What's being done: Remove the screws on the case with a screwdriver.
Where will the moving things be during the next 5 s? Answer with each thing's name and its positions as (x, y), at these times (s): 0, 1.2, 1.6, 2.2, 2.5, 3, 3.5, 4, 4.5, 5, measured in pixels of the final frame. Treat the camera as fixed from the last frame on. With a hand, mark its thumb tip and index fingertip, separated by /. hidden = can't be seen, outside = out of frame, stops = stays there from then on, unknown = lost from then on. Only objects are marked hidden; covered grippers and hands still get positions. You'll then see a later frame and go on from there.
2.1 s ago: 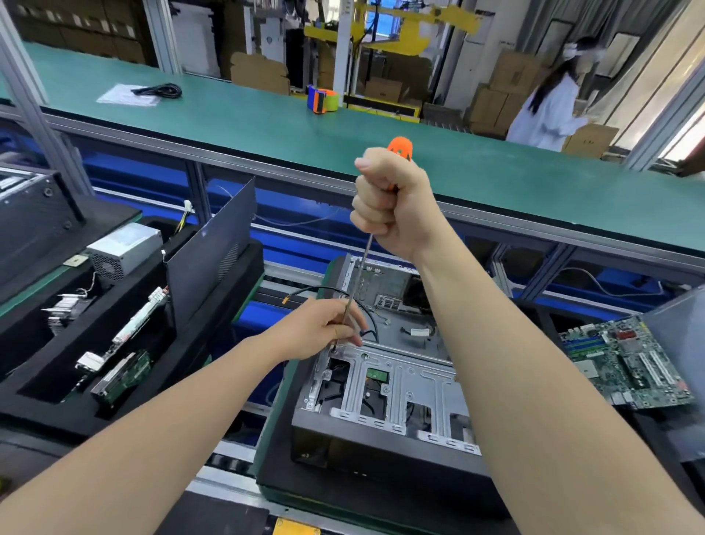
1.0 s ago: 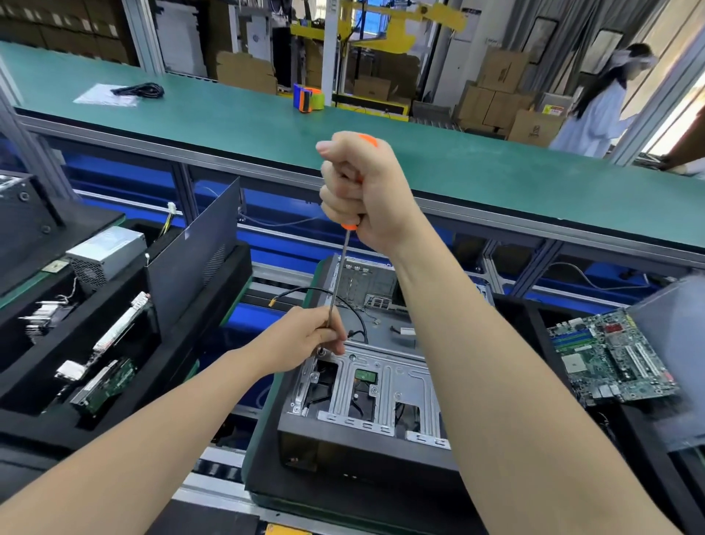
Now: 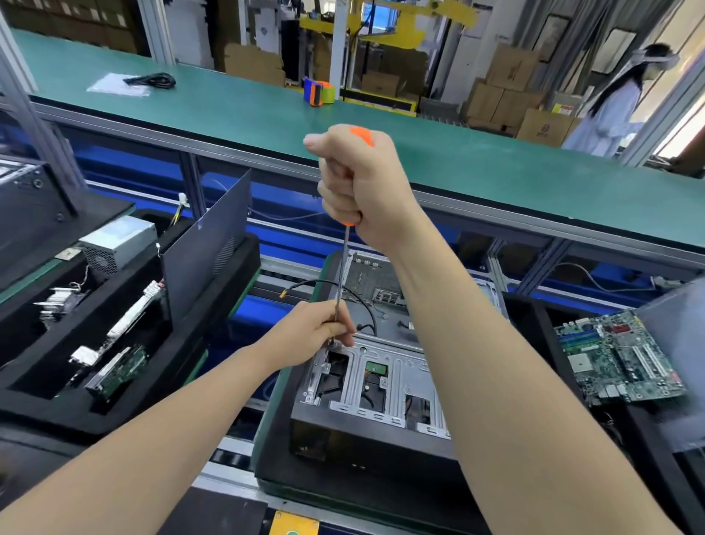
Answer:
orange and black screwdriver: (348, 229) (358, 216) (367, 216) (369, 215) (368, 215) (371, 216) (362, 216) (370, 217) (367, 218) (372, 221)
left hand: (340, 322)/(351, 333) (340, 320)/(361, 314) (338, 312)/(351, 319) (342, 314)/(362, 314) (341, 310)/(362, 312) (341, 311)/(354, 320) (340, 312)/(360, 318) (341, 313)/(353, 323) (344, 315)/(362, 315) (342, 315)/(353, 325)
right hand: (314, 152)/(356, 167) (347, 185)/(367, 168) (360, 175)/(373, 166) (353, 157)/(364, 146) (364, 162)/(361, 145) (359, 150)/(375, 156) (371, 170)/(360, 159) (348, 155)/(392, 148) (372, 185)/(365, 165) (347, 155)/(393, 149)

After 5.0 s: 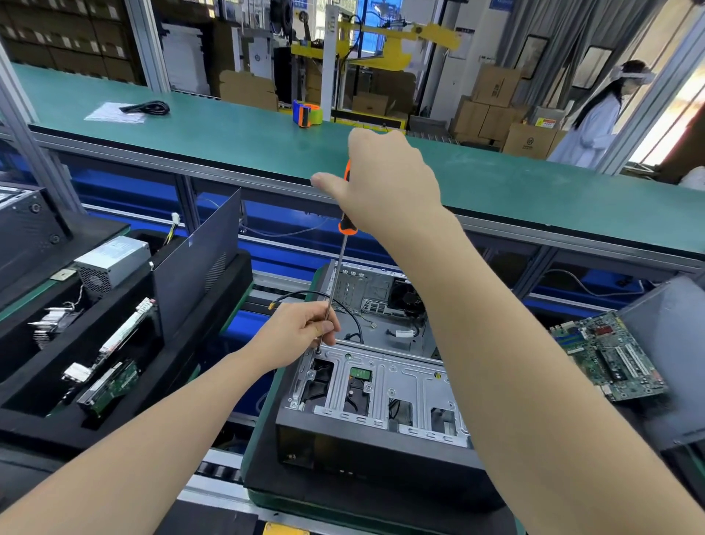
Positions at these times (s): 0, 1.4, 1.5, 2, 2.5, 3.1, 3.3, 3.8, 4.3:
orange and black screwdriver: (347, 232) (338, 223) (338, 223) (335, 224) (336, 223) (341, 219) (343, 221) (336, 221) (348, 219)
left hand: (325, 323)/(335, 332) (328, 327)/(338, 328) (325, 331)/(338, 330) (319, 364)/(338, 340) (321, 364)/(341, 335) (322, 364)/(340, 337) (321, 360)/(340, 337) (320, 354)/(343, 336) (324, 351)/(343, 336)
right hand: (318, 172)/(359, 166) (329, 188)/(334, 154) (334, 189)/(337, 157) (312, 181)/(336, 155) (313, 198)/(349, 182) (351, 205)/(355, 179) (336, 199)/(350, 182) (324, 203)/(339, 179) (346, 194)/(349, 155)

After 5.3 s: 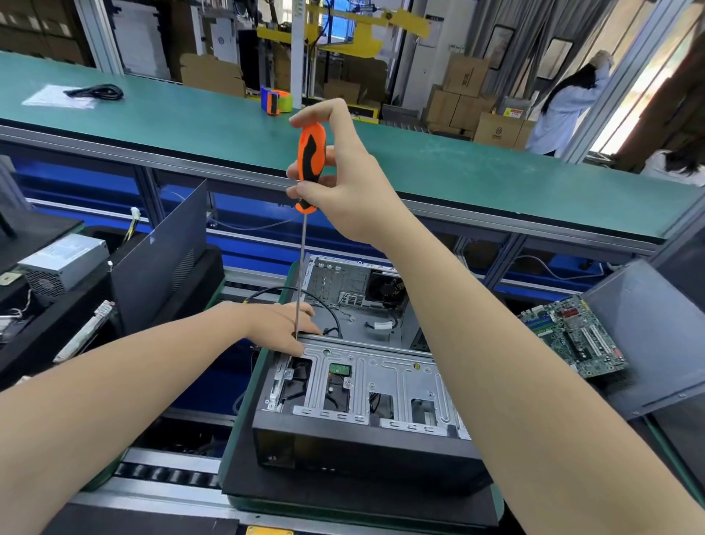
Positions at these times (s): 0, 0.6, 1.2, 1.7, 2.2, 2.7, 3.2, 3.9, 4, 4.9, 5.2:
orange and black screwdriver: (306, 210) (306, 211) (321, 203) (383, 231) (526, 235) (626, 327) (633, 371) (602, 225) (578, 201) (352, 243) (356, 242)
left hand: (302, 349)/(322, 333) (291, 344)/(300, 343) (299, 340)/(295, 338) (340, 332)/(336, 332) (467, 364)/(466, 357) (558, 448)/(565, 444) (528, 479)/(534, 473) (545, 362)/(546, 366) (517, 362)/(517, 363) (357, 366)/(355, 372) (355, 366)/(352, 374)
right hand: (309, 187)/(303, 131) (301, 188)/(295, 131) (330, 179)/(314, 117) (392, 191)/(376, 122) (522, 229)/(517, 160) (609, 330)/(623, 291) (618, 370)/(627, 341) (648, 226)/outside (621, 198)/(687, 111) (341, 215)/(356, 151) (344, 213)/(360, 152)

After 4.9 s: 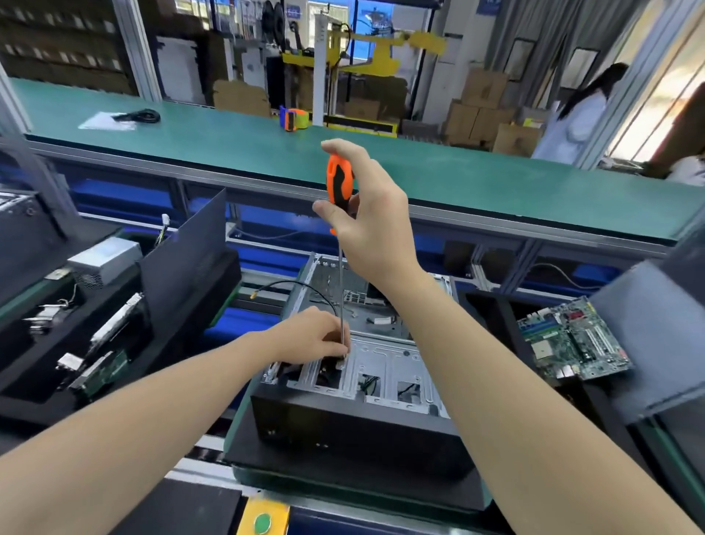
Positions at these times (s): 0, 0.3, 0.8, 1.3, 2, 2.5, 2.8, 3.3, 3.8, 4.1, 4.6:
orange and black screwdriver: (337, 233) (341, 232) (342, 233) (340, 236) (357, 237) (364, 238) (363, 243) (363, 241) (358, 237) (360, 232) (360, 226)
left hand: (347, 348)/(345, 354) (345, 349)/(342, 355) (345, 351)/(342, 356) (327, 330)/(354, 332) (346, 357)/(345, 354) (350, 354)/(357, 355) (350, 356)/(356, 359) (342, 355)/(362, 356) (391, 350)/(362, 362) (387, 348)/(344, 349) (387, 357)/(347, 339)
right hand: (320, 205)/(331, 151) (323, 204)/(336, 152) (325, 203)/(340, 151) (313, 209)/(333, 163) (340, 190)/(353, 182) (348, 202)/(354, 194) (361, 215)/(358, 207) (346, 176)/(363, 190) (344, 184)/(356, 176) (347, 182)/(364, 170) (335, 189)/(361, 167)

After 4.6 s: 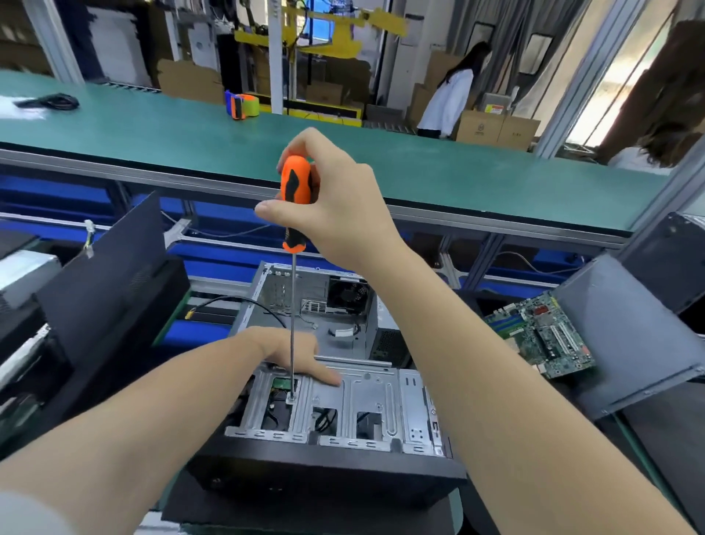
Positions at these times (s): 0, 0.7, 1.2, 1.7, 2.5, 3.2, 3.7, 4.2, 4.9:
orange and black screwdriver: (294, 248) (282, 254) (283, 258) (300, 263) (291, 268) (290, 265) (296, 273) (298, 265) (298, 252)
left hand: (344, 383)/(301, 363) (343, 383)/(301, 361) (342, 384)/(300, 360) (342, 384)/(300, 357) (343, 383)/(300, 360) (343, 383)/(300, 357) (343, 382)/(299, 358) (340, 369)/(302, 362) (299, 390)/(308, 389)
right hand: (258, 205)/(292, 174) (266, 207)/(274, 184) (264, 213)/(271, 196) (290, 225)/(285, 207) (285, 241)/(277, 204) (269, 213)/(281, 210) (296, 243)/(282, 227) (297, 236)/(293, 207) (271, 215)/(290, 161)

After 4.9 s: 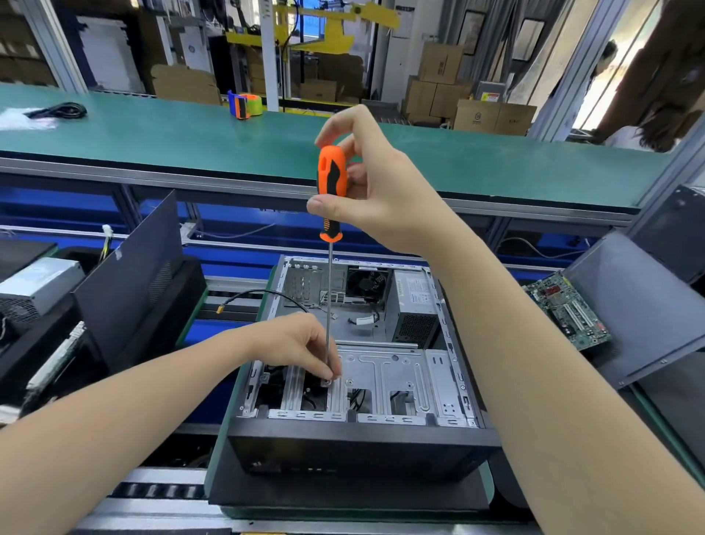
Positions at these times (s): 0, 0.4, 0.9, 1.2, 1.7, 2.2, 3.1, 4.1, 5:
right hand: (313, 200)/(328, 148) (328, 203)/(321, 160) (300, 169)/(301, 138) (316, 180)/(311, 152) (337, 174)/(317, 154) (295, 166)/(306, 154) (336, 174)/(318, 163) (336, 196)/(336, 179) (310, 166)/(328, 193)

